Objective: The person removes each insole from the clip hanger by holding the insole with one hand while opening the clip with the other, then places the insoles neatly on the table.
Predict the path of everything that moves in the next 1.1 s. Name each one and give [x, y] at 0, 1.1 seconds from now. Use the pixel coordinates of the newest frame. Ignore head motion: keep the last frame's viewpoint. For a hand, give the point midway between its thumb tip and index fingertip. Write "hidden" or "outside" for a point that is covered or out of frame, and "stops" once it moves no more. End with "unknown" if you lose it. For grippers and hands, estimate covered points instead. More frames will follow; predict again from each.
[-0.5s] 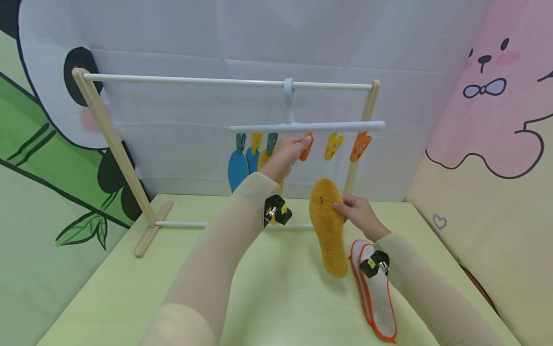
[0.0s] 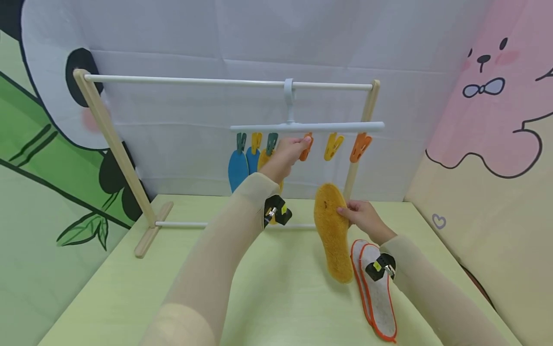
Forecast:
yellow insole: [334, 233] [343, 242]
right hand: [328, 210] [337, 218]

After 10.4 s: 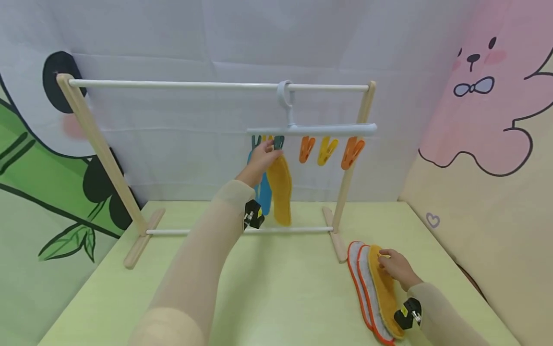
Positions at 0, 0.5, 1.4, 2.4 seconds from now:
right hand: [371, 253] [356, 244] [335, 222] [316, 211]

